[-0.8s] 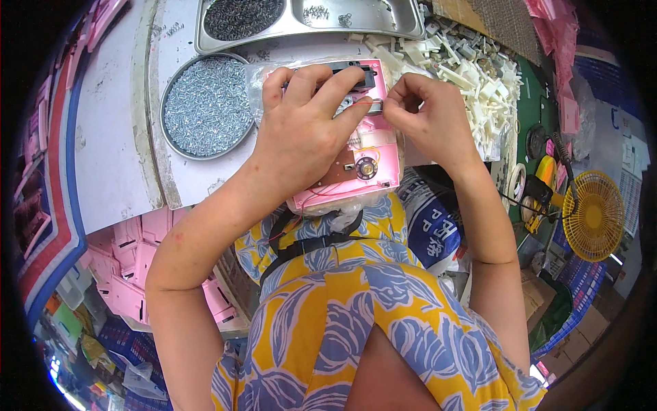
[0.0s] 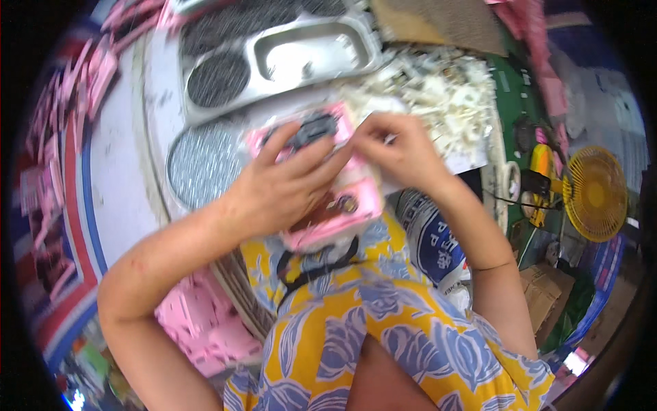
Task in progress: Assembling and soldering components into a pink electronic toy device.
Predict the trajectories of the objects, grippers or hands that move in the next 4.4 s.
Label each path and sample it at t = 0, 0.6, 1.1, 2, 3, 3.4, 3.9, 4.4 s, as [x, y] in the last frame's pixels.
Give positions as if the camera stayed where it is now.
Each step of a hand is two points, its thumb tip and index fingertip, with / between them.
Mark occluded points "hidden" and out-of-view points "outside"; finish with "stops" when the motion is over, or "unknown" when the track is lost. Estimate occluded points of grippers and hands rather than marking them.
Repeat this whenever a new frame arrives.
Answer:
pink plastic back cover: hidden hidden outside [553, 1] [289, 109] [314, 168] [305, 183] [296, 181]
left hand: [321, 193]/[333, 166] [290, 224]/[323, 178] [300, 230]/[316, 179] [295, 228]/[306, 173] [231, 114]/[262, 90] [300, 178]/[245, 133] [286, 201]/[246, 164] [253, 207]/[243, 181]
right hand: [355, 142]/[356, 139] outside outside [550, 17]/[553, 17] [375, 114]/[367, 53] [373, 189]/[370, 140] [366, 205]/[348, 149] [379, 172]/[359, 135]

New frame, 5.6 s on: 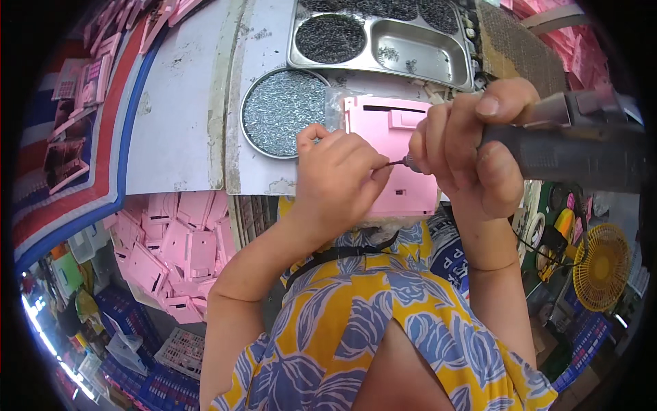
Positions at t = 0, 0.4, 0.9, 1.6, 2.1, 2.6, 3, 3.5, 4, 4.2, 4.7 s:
dark grey electric screwdriver: [549, 149] [566, 183] [543, 250] [559, 252] [557, 180] [577, 166] [579, 196] [568, 205] [563, 101] [557, 115] [563, 106]
left hand: [384, 175]/[383, 165] [297, 110]/[289, 103] [406, 202]/[395, 197] [415, 216]/[422, 207] [296, 121]/[288, 120] [280, 88]/[269, 92] [395, 173]/[399, 162] [404, 197]/[400, 187] [408, 152]/[384, 155] [405, 152]/[389, 155] [403, 158]/[404, 151]
right hand: [500, 158]/[482, 87] [523, 177]/[528, 128] [477, 244]/[492, 218] [526, 277]/[534, 226] [493, 161]/[508, 138] [516, 155]/[521, 118] [566, 214]/[562, 143] [549, 216]/[533, 151] [506, 81]/[508, 57] [497, 94]/[502, 73] [507, 93]/[508, 65]

